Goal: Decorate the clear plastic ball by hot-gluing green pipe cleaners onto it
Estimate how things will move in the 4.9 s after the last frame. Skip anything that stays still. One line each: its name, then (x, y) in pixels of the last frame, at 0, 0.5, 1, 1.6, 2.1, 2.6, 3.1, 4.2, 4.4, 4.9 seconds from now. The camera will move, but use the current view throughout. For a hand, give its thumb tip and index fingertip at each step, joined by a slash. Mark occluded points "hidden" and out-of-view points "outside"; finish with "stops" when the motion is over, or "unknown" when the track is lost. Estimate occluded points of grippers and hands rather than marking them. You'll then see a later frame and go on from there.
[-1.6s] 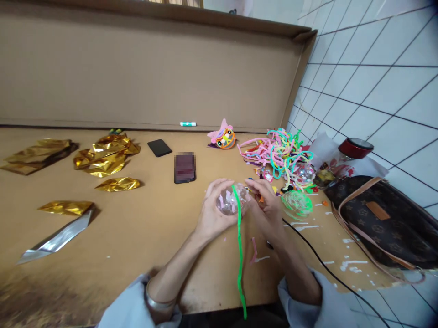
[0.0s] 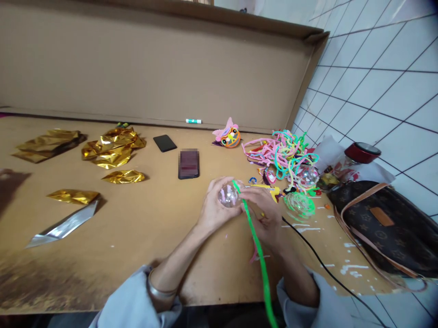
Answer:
clear plastic ball: (231, 194) (239, 201) (244, 206) (243, 206) (243, 205) (243, 205) (242, 204) (225, 188) stops
green pipe cleaner: (259, 250) (239, 251) (245, 259) (245, 259) (245, 258) (245, 259) (245, 256) (211, 241) (209, 248) (211, 246)
yellow hot glue gun: (272, 190) (272, 190) (272, 190) (272, 190) (272, 190) (272, 190) (272, 190) (264, 190) (262, 191) (274, 181)
left hand: (241, 205)/(234, 180) (248, 215)/(244, 185) (249, 221)/(252, 195) (250, 221)/(252, 196) (250, 221)/(252, 194) (250, 221)/(252, 194) (250, 220)/(251, 193) (233, 194)/(218, 172) stops
right hand: (246, 204)/(236, 199) (255, 194)/(254, 180) (250, 202)/(251, 187) (247, 203)/(247, 193) (250, 202)/(250, 190) (249, 202)/(249, 193) (251, 201)/(247, 190) (263, 193)/(272, 194) (260, 195)/(274, 187) (271, 187)/(298, 170)

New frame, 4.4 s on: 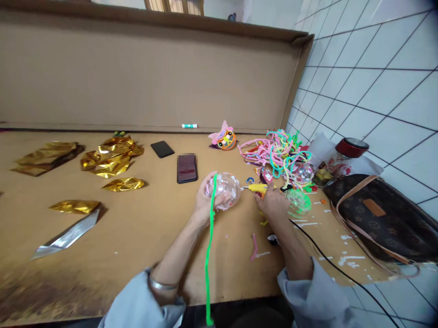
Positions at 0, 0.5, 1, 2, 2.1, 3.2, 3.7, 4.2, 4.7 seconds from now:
clear plastic ball: (222, 190) (223, 190) (225, 195) (237, 199) (237, 199) (227, 195) (229, 197) stops
green pipe cleaner: (209, 248) (211, 246) (217, 248) (242, 250) (242, 250) (221, 243) (214, 245) (213, 251) (213, 249)
yellow hot glue gun: (259, 190) (269, 179) (263, 186) (260, 185) (259, 185) (261, 189) stops
left hand: (231, 195)/(217, 175) (233, 194)/(218, 175) (236, 198)/(222, 178) (243, 209)/(239, 186) (243, 209)/(239, 186) (238, 200)/(224, 179) (240, 204)/(229, 181) stops
right hand: (257, 194)/(270, 186) (267, 185)/(291, 168) (259, 191)/(293, 167) unknown

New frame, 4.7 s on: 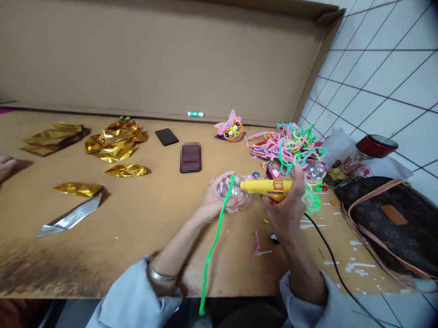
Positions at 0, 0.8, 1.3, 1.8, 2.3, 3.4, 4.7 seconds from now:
yellow hot glue gun: (270, 188) (270, 189) (271, 189) (271, 187) (271, 188) (271, 188) (278, 185)
right hand: (267, 192)/(297, 165) (268, 189)/(297, 164) (267, 188)/(296, 165) (271, 188)/(293, 166) (270, 188)/(295, 165) (271, 189)/(294, 166) (269, 187)/(308, 162)

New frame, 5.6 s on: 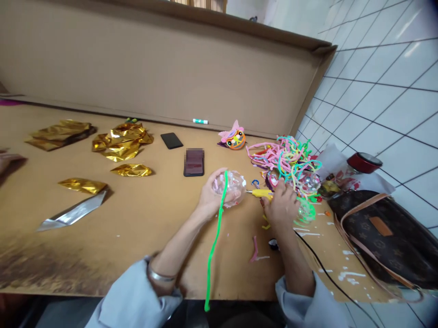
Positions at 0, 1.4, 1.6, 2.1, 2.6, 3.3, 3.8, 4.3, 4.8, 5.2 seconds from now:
clear plastic ball: (229, 187) (236, 193) (236, 193) (235, 192) (235, 194) (237, 198) (236, 197) (235, 197) (242, 203) (244, 202)
green pipe cleaner: (216, 241) (285, 246) (285, 247) (279, 246) (279, 247) (276, 248) (259, 250) (230, 247) (239, 249) (238, 251)
left hand: (241, 194)/(227, 171) (244, 207)/(240, 180) (243, 208)/(239, 180) (242, 206)/(237, 180) (242, 206)/(236, 180) (237, 196)/(239, 180) (241, 190)/(239, 179) (242, 192)/(239, 180) (250, 208)/(249, 188) (248, 206)/(248, 187)
right hand: (267, 194)/(281, 178) (249, 208)/(241, 200) (247, 207)/(239, 200) (245, 209)/(238, 200) (244, 207)/(237, 199) (244, 207)/(238, 198) (243, 211)/(235, 200) (256, 212)/(240, 203) (259, 203)/(246, 191) (244, 212)/(245, 187)

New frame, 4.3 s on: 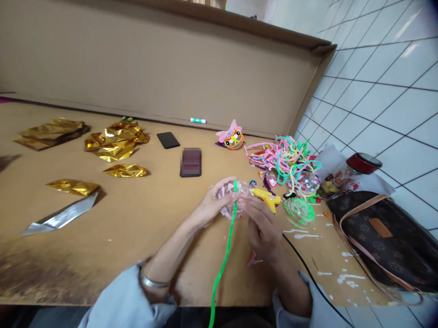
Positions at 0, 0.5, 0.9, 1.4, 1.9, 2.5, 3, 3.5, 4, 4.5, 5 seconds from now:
clear plastic ball: (233, 199) (240, 206) (242, 205) (241, 205) (241, 205) (240, 207) stops
green pipe cleaner: (227, 252) (236, 254) (235, 256) (230, 257) (233, 258) (227, 259) (226, 255) (225, 254) (224, 255) (230, 259) (233, 262)
left hand: (239, 194)/(237, 181) (248, 210)/(247, 190) (246, 208)/(246, 189) (245, 205)/(245, 183) (247, 207)/(245, 189) (247, 208)/(244, 190) (247, 210)/(246, 190) (247, 210)/(241, 185) (247, 210)/(244, 191) (249, 212)/(244, 193) (250, 212)/(245, 192)
right hand: (254, 215)/(238, 206) (257, 205)/(244, 193) (242, 215)/(243, 188) (243, 212)/(241, 189) (242, 213)/(241, 190) (233, 225)/(238, 188) (234, 225)/(239, 189) (234, 227)/(240, 191) (234, 227)/(240, 190) (255, 201)/(243, 191) (252, 198)/(244, 192)

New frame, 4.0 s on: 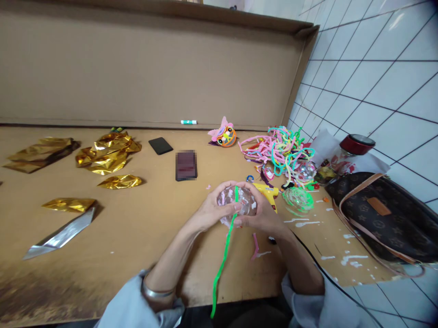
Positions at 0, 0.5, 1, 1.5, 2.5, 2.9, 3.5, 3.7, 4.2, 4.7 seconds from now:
green pipe cleaner: (225, 252) (231, 256) (235, 258) (234, 257) (237, 257) (238, 257) (233, 254) (230, 256) (226, 257) (225, 257)
left hand: (243, 205)/(240, 187) (246, 207)/(240, 189) (246, 207)/(241, 188) (247, 209)/(241, 188) (247, 216)/(244, 189) (248, 216)/(246, 191) (244, 211)/(241, 188) (242, 210)/(241, 188) (240, 207)/(236, 187) (241, 206)/(238, 187)
right hand: (231, 225)/(235, 187) (249, 196)/(239, 188) (247, 193)/(240, 188) (245, 195)/(242, 187) (246, 194)/(244, 189) (243, 195)/(244, 189) (252, 190)/(239, 189) (240, 208)/(235, 188) (237, 238)/(232, 184) (235, 237)/(232, 186)

